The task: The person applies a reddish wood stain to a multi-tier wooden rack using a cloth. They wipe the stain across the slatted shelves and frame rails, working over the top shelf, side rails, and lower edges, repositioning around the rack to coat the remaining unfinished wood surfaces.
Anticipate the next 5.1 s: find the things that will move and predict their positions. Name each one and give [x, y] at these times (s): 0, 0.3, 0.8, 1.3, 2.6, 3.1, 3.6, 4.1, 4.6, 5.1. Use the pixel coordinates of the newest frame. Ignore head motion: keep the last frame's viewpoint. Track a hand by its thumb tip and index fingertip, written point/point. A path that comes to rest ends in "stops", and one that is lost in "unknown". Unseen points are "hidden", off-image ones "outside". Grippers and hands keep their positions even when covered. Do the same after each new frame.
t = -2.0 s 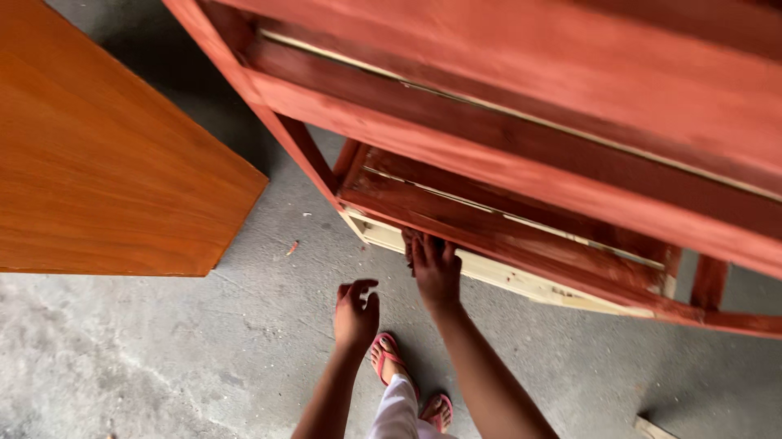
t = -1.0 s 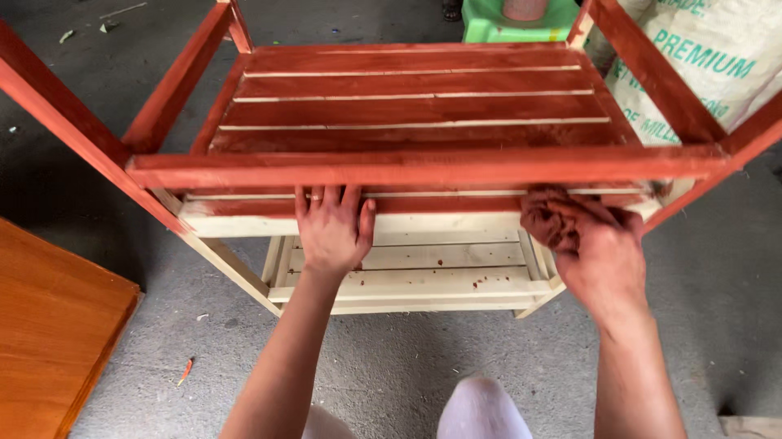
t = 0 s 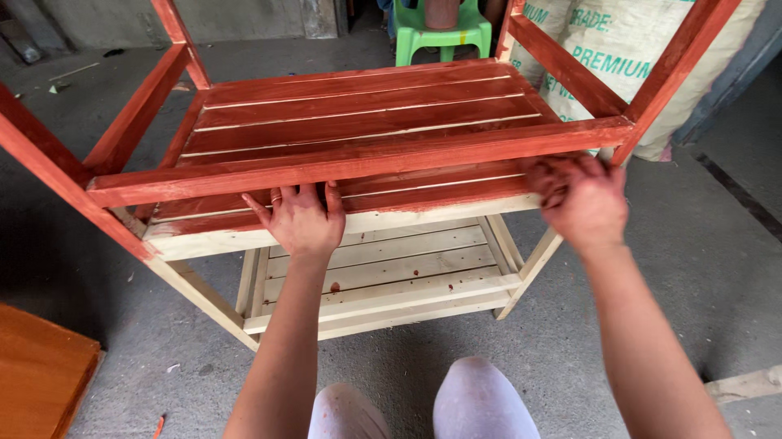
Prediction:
red-stained cloth: [552, 179] [464, 196] [543, 177] [553, 200] [589, 209] [602, 169] [581, 199] [579, 206] [565, 219] [309, 216]
left hand: [329, 182]/[304, 165] [327, 183]/[306, 162] [315, 188]/[297, 164] [323, 185]/[294, 165] [541, 211]/[521, 208] [522, 190]/[505, 160] [526, 199]/[508, 164] [531, 198]/[513, 163] [463, 197]/[454, 166] [240, 267]/[239, 239]
right hand: [547, 191]/[541, 162] [458, 205]/[457, 184] [543, 190]/[538, 163] [554, 216]/[565, 185] [581, 227]/[594, 197] [582, 211]/[598, 167] [564, 214]/[578, 178] [562, 210]/[586, 190] [541, 220]/[563, 195] [298, 265]/[309, 210]

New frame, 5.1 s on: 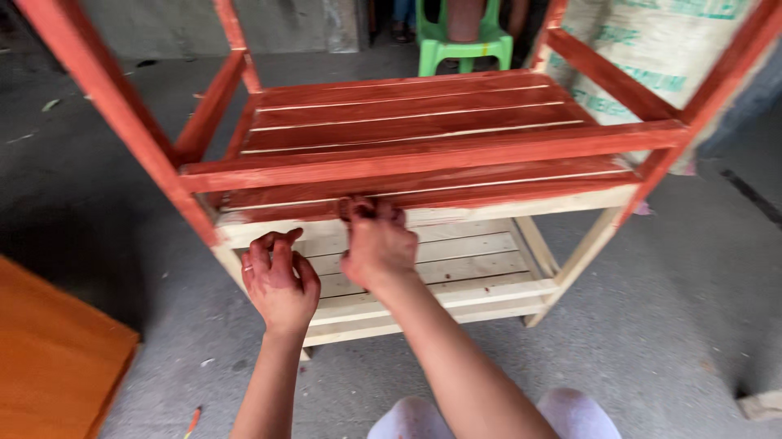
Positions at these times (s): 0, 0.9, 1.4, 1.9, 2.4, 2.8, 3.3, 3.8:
red-stained cloth: [358, 212] [226, 261] [226, 272] [233, 272] [237, 222] [246, 223] [283, 266] [268, 235]
left hand: [293, 258]/[295, 232] [180, 267]/[165, 249] [168, 286]/[156, 263] [181, 275]/[174, 252] [193, 284]/[190, 258] [204, 278]/[200, 251] [198, 283]/[195, 257] [217, 278]/[216, 249]
right hand: [346, 259]/[358, 207] [204, 251]/[227, 183] [208, 248]/[227, 201] [212, 267]/[224, 217] [238, 278]/[247, 235] [264, 268]/[251, 234] [254, 242]/[268, 216] [273, 249]/[269, 231]

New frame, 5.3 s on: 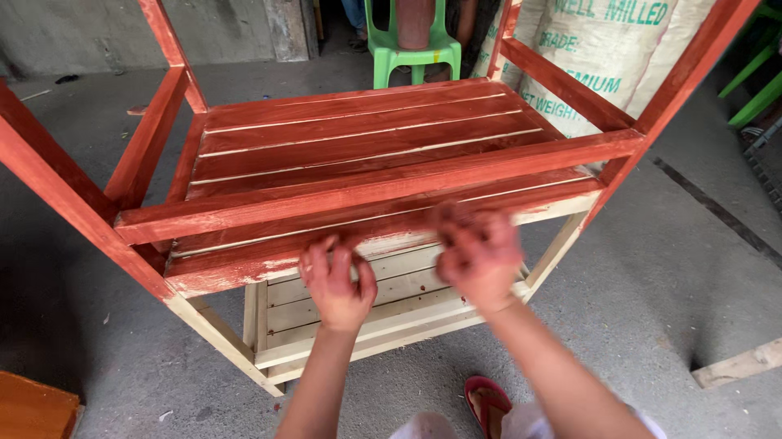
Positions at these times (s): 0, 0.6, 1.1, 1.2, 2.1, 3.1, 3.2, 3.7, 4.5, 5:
red-stained cloth: [455, 234] [332, 263] [521, 222] [469, 228] [559, 216] [579, 198] [577, 201] [581, 214] [500, 211] [438, 228]
left hand: [355, 260]/[357, 239] [329, 285]/[324, 269] [379, 262]/[381, 253] [378, 266]/[380, 256] [391, 269]/[393, 257] [397, 279]/[405, 263] [400, 279]/[407, 263] [404, 272]/[410, 257] [398, 281]/[403, 266] [332, 301]/[328, 285]
right hand: [453, 245]/[447, 224] [349, 278]/[338, 270] [505, 243]/[523, 238] [454, 252]/[462, 237] [523, 223]/[561, 211] [561, 200]/[592, 189] [556, 196]/[584, 193] [550, 202]/[583, 199] [484, 215]/[499, 199] [418, 237]/[437, 233]

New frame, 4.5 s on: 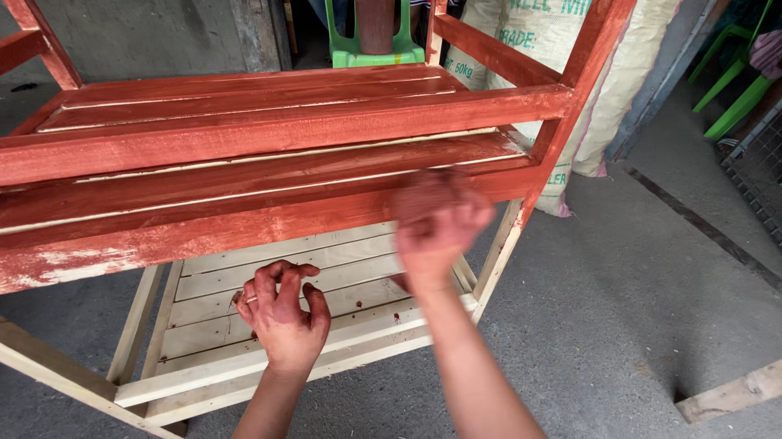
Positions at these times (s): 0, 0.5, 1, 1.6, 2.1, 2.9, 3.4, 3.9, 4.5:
red-stained cloth: [428, 205] [353, 226] [303, 216] outside [204, 256] [219, 255] [31, 285] [41, 249] [183, 186]
left hand: [307, 292]/[312, 273] [225, 317]/[219, 298] [158, 336]/[150, 310] outside [23, 366]/outside outside outside [18, 347]/outside [125, 317]/[104, 294]
right hand: [410, 211]/[425, 191] [331, 238]/[348, 231] [282, 213]/[294, 203] [24, 291]/outside [202, 267]/[196, 252] [228, 265]/[212, 253] [44, 288]/[29, 283] [32, 249]/outside [203, 196]/[178, 180]

